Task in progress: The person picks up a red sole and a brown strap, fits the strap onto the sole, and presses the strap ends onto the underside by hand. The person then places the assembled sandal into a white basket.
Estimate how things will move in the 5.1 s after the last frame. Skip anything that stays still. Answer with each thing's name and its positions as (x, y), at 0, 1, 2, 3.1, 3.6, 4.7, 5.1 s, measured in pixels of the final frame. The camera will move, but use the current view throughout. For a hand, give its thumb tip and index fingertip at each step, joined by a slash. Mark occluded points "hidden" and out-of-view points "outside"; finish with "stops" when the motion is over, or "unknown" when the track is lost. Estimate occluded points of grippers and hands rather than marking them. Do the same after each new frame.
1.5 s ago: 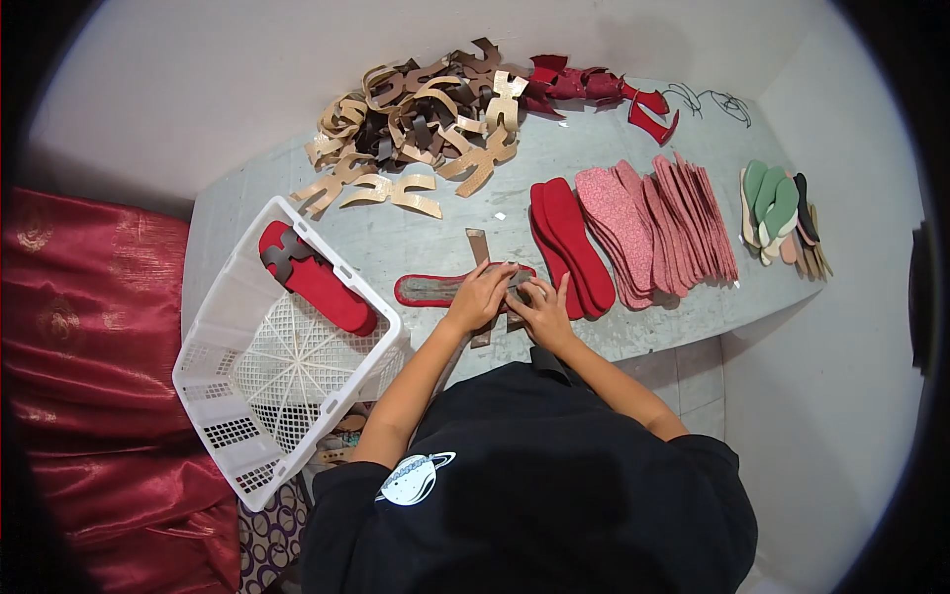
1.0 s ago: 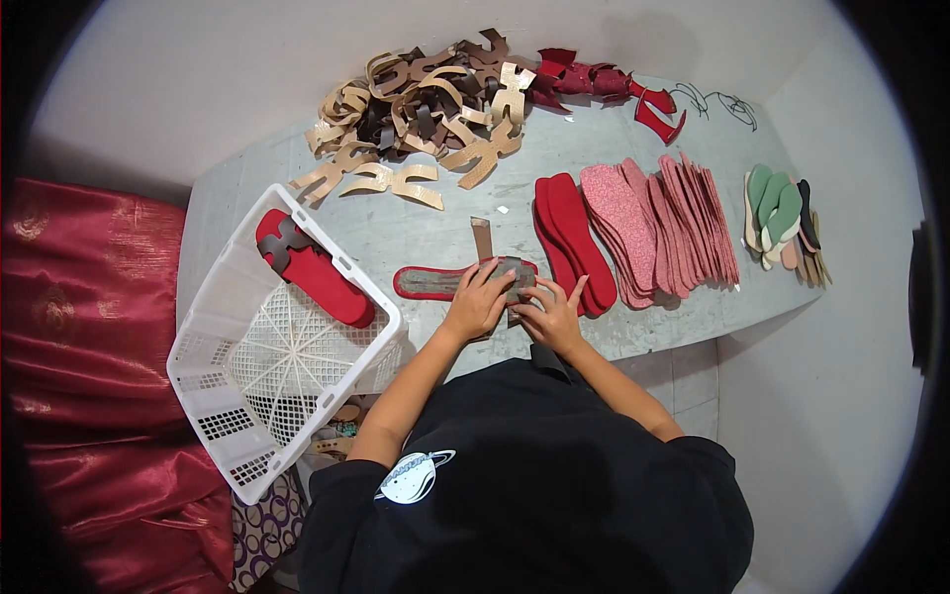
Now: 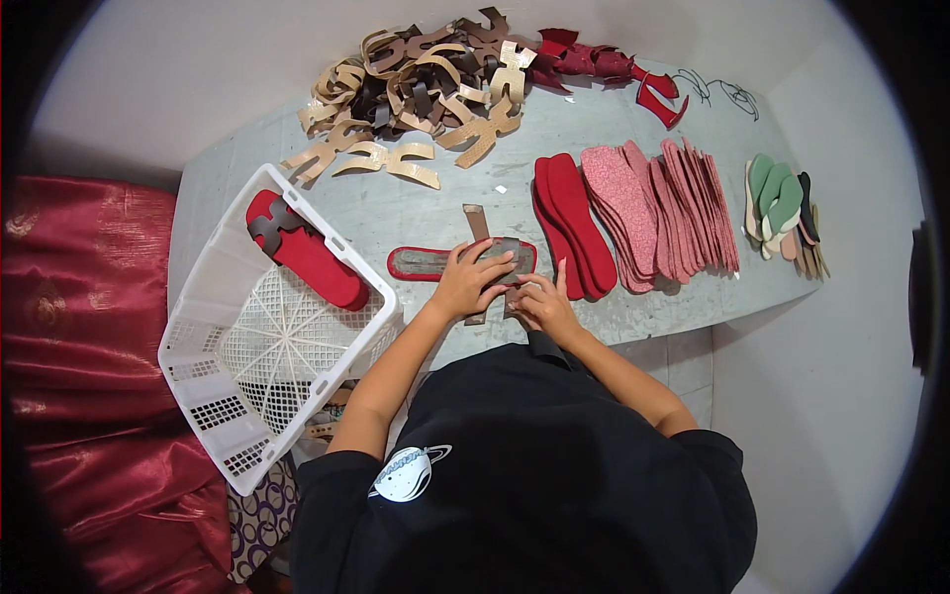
left hand: (503, 289)/(512, 264) (510, 300)/(504, 244) (517, 288)/(502, 237) (517, 287)/(507, 239) (517, 288)/(510, 244) (510, 270)/(504, 250) (502, 261)/(495, 240)
right hand: (516, 312)/(518, 308) (512, 278)/(514, 272) (511, 274)/(519, 260) (514, 295)/(524, 242) (516, 297)/(515, 242) (511, 281)/(511, 244) (511, 276)/(512, 244)

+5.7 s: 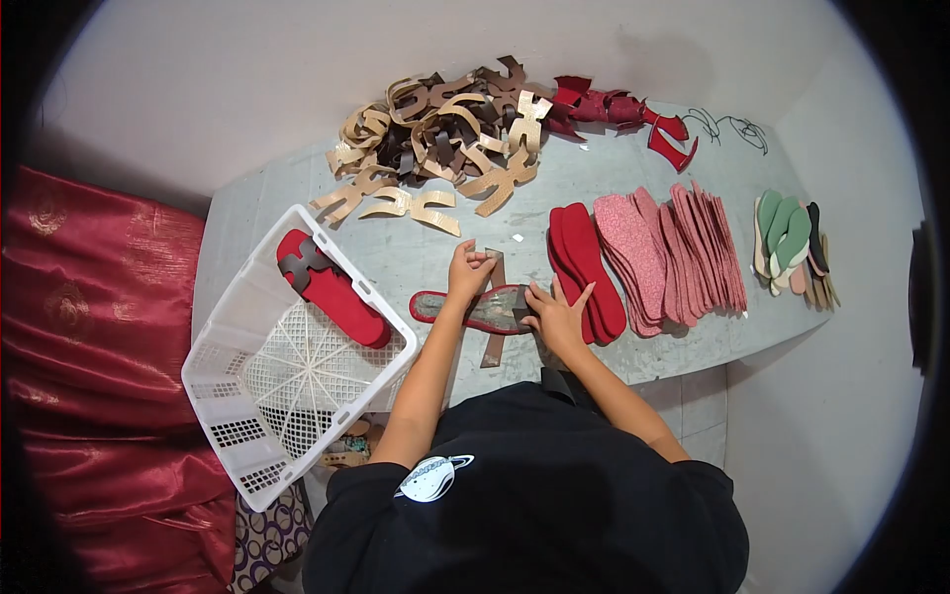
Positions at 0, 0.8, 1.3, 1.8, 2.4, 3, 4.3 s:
left hand: (492, 261)/(471, 240) (499, 279)/(502, 275) (492, 297)/(503, 290) (491, 310)/(503, 303) (494, 317)/(505, 309) (496, 317)/(507, 307) (495, 333)/(510, 312)

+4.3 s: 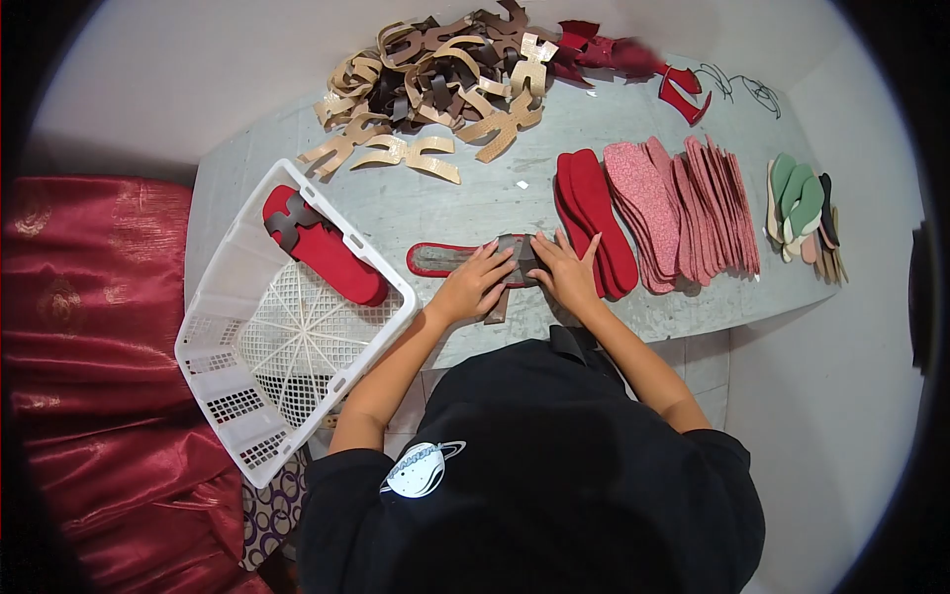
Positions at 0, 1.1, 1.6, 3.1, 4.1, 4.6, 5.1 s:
left hand: (500, 286)/(515, 264) (506, 288)/(520, 267) (503, 290)/(516, 268) (494, 292)/(503, 277) (507, 295)/(503, 274) (507, 290)/(504, 269) (508, 275)/(498, 246)
right hand: (532, 273)/(532, 242) (533, 278)/(524, 255) (535, 277)/(516, 258) (534, 279)/(515, 260) unknown

